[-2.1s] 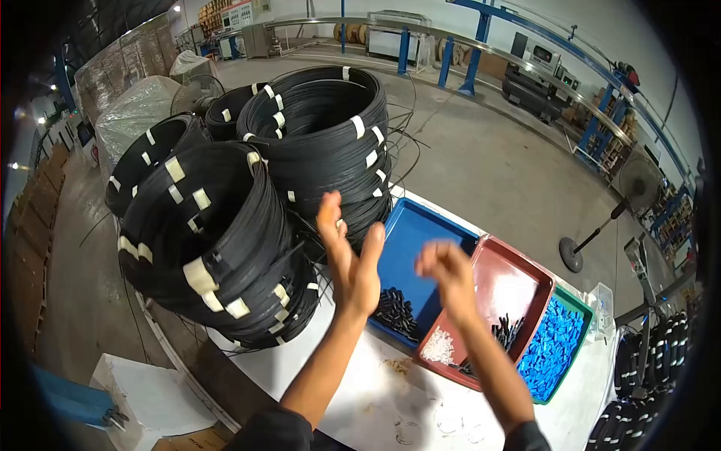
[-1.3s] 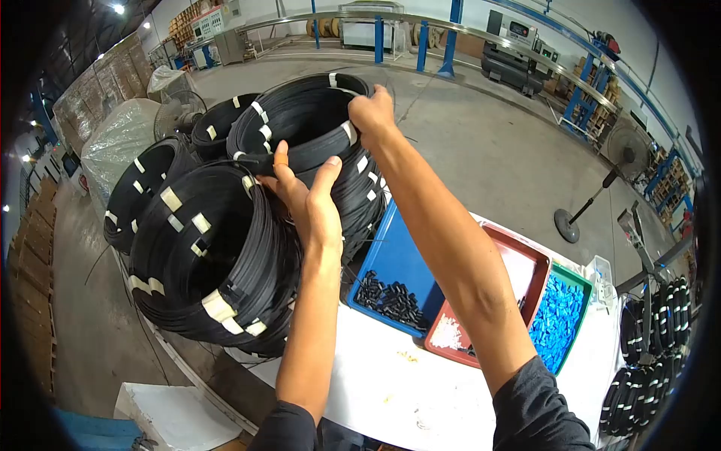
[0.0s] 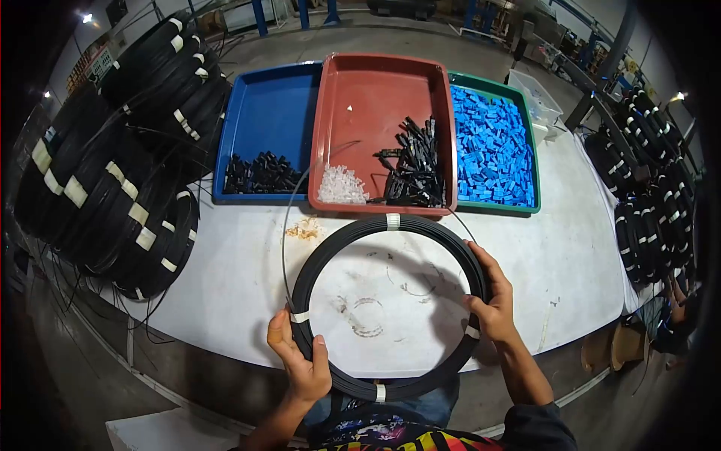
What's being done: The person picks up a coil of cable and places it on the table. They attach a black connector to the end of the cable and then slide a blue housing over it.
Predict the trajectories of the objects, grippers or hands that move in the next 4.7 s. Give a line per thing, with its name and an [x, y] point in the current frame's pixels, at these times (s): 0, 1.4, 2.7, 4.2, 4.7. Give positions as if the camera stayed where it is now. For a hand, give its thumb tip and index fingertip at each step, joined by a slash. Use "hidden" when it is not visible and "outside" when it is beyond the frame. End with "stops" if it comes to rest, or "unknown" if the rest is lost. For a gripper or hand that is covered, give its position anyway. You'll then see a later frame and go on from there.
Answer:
coil of black cable: [389, 307] [380, 313] [341, 283] [358, 280] [359, 279]
left hand: [316, 342]/[274, 313] [345, 258]/[353, 226] [250, 170]/[253, 164] [270, 169]/[271, 162] [270, 167]/[273, 159]
right hand: [471, 302]/[469, 244] [507, 184]/[509, 177] [329, 229]/[325, 224] [328, 232]/[322, 225] [328, 235]/[323, 229]

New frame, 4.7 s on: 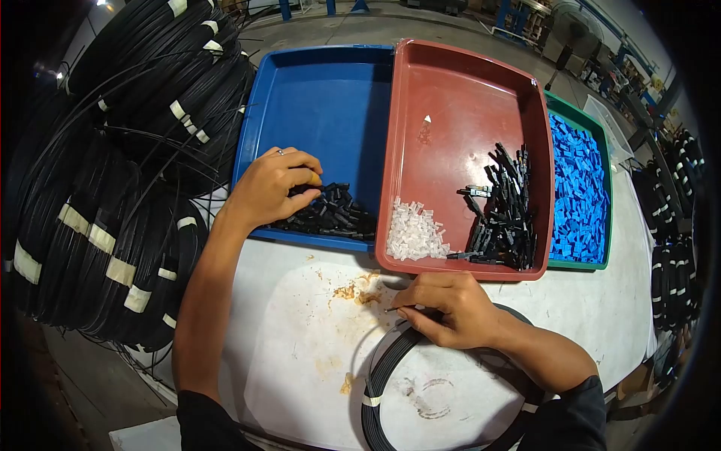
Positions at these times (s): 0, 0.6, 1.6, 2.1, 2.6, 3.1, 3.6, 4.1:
coil of black cable: [453, 386] [469, 402] [477, 395] [478, 395] [477, 394] [478, 395] [477, 395] [483, 397]
short black connector boot: [319, 189] [441, 271] [485, 293] [488, 309] [488, 305] [496, 313] [493, 310] hidden
left hand: [313, 193]/[317, 183] [425, 276]/[437, 266] [477, 303]/[477, 292] [479, 318]/[480, 312] [474, 313]/[484, 303] [482, 324]/[490, 314] [474, 312]/[477, 303] [480, 323]/[481, 324]
right hand: [407, 315]/[399, 305] [489, 291]/[486, 280] [515, 307]/[518, 303] [512, 313]/[518, 308] [509, 315]/[515, 309] [502, 322]/[509, 315] [500, 319]/[506, 309] [496, 332]/[503, 322]

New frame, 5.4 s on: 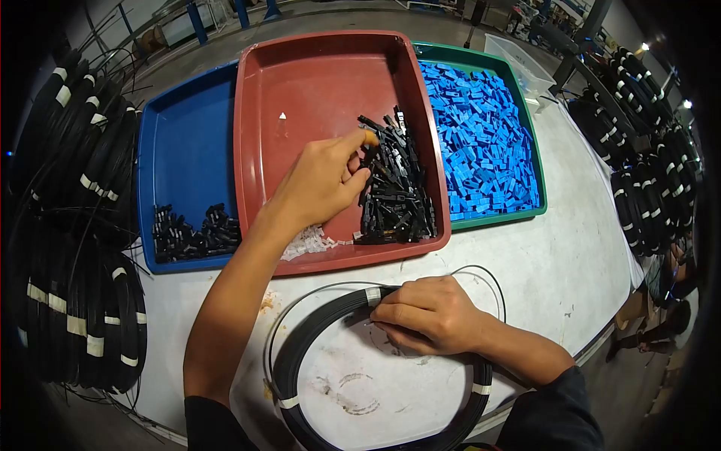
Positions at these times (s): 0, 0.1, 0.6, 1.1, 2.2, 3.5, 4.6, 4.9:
coil of black cable: [383, 378] [382, 378] [385, 398] [384, 399] [383, 400] [396, 379] [386, 400] [383, 395]
black connector body: [365, 152] [360, 153] [353, 281] [362, 303] [357, 305] [374, 148] hidden hidden
left hand: [365, 172]/[372, 144] [362, 169]/[366, 142] [355, 276]/[338, 251] [366, 308]/[352, 292] [365, 308]/[365, 284] [373, 155]/[375, 137] [363, 297]/[356, 286] [363, 299]/[363, 283]
right hand: [384, 327]/[379, 313] [384, 327]/[379, 314] [394, 299]/[387, 292] [383, 331]/[376, 321] [390, 314]/[381, 305] [395, 324]/[381, 311] [397, 308]/[392, 303] [394, 316]/[383, 310]

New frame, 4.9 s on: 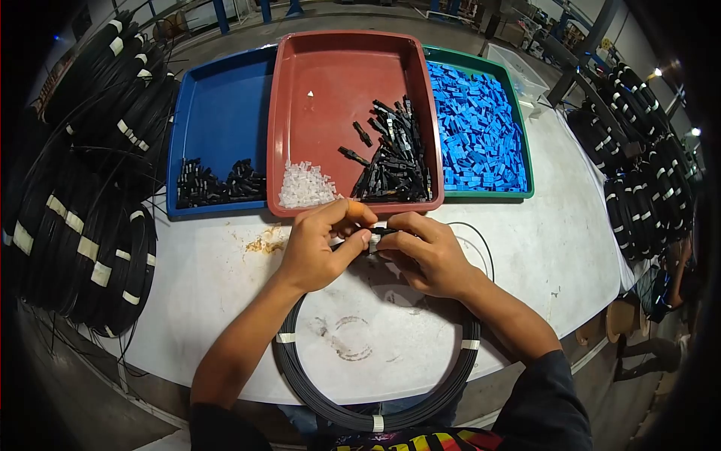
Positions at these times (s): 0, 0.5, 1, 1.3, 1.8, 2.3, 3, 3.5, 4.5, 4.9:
left hand: [367, 235]/[368, 221] [368, 235]/[388, 221] [365, 246]/[366, 231] [362, 242]/[364, 222] [368, 238]/[361, 227] [366, 240]/[365, 224] [370, 243]/[369, 229] [370, 248]/[369, 236] [375, 250]/[372, 233] [361, 249]/[362, 235]
right hand: [392, 257]/[383, 245] [387, 257]/[386, 244] [386, 261]/[385, 248] [388, 257]/[384, 247] [395, 235]/[393, 223] [393, 239]/[393, 227] [390, 246]/[391, 234] [389, 247]/[389, 238] [394, 253]/[393, 239] [394, 252]/[391, 237]

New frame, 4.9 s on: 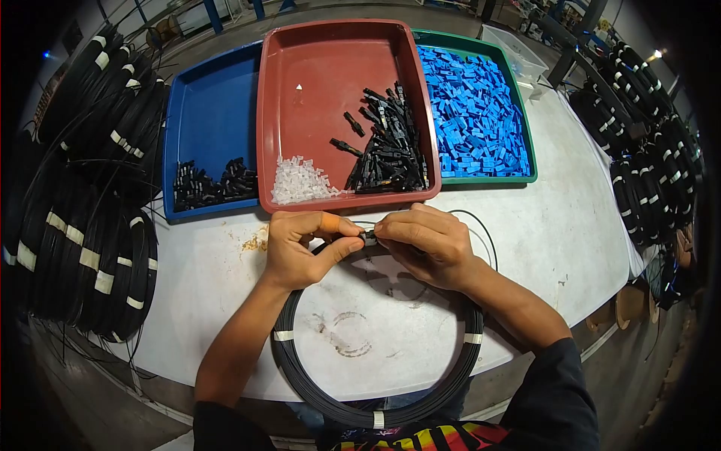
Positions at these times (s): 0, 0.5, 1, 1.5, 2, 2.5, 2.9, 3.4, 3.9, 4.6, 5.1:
coil of black cable: [377, 329] [378, 329] [377, 329] [378, 329] [378, 329] [378, 329] [377, 330] [375, 329] [378, 330] [373, 326] [369, 314]
black connector body: [367, 236] [376, 232] [377, 234] [379, 235] [380, 234] [367, 226] [357, 228] [358, 227] [358, 231] [355, 244] [354, 248]
left hand: [354, 243]/[354, 230] [367, 240]/[364, 231] [369, 245]/[367, 234] [370, 246]/[369, 236] [369, 246]/[368, 236] [358, 235]/[343, 188] [353, 235]/[331, 185] [355, 235]/[336, 190] [357, 238]/[345, 188] [305, 167]/[309, 158] [313, 168]/[312, 165]
right hand: [388, 246]/[382, 230] [387, 237]/[387, 223] [387, 236]/[389, 226] [387, 240]/[387, 228] [388, 241]/[386, 228] [396, 232]/[390, 224] [403, 238]/[374, 225] [397, 236]/[373, 226] [400, 242]/[370, 228] [394, 255]/[365, 239] [392, 258]/[366, 244]

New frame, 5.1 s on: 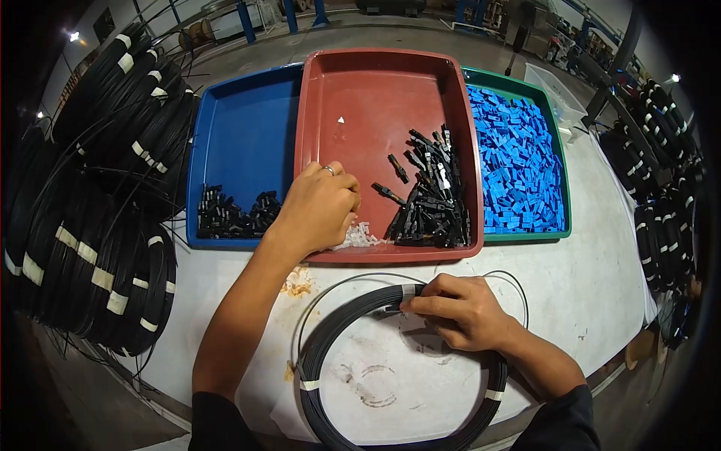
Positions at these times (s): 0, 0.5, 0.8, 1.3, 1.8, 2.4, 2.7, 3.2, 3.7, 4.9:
coil of black cable: [402, 374] [403, 373] [402, 373] [403, 375] [411, 390] [408, 380] [406, 372] [414, 375] [395, 371] [406, 386]
black connector body: [393, 308] [392, 310] [392, 309] [391, 311] [407, 287] [478, 239] [507, 256] [487, 262] [453, 291] [431, 268]
small translucent white cap: hidden hidden hidden hidden [393, 262] [432, 257] [449, 254] [472, 251] hidden [392, 226]
left hand: [353, 214]/[352, 210] [365, 221]/[368, 218] [354, 222]/[359, 218] [353, 218]/[358, 212] [383, 261]/[395, 254] [389, 252]/[396, 244] [445, 272]/[453, 264] [463, 265]/[467, 256] [346, 226]/[351, 220] [387, 233]/[389, 221]
right hand: [430, 319]/[407, 306] [429, 320]/[408, 307] [428, 320]/[407, 307] [429, 319]/[407, 308] [436, 303]/[418, 290] [477, 257]/[484, 239] [495, 266]/[512, 249] [480, 275]/[496, 261] [466, 293]/[459, 286] [447, 282]/[443, 265]

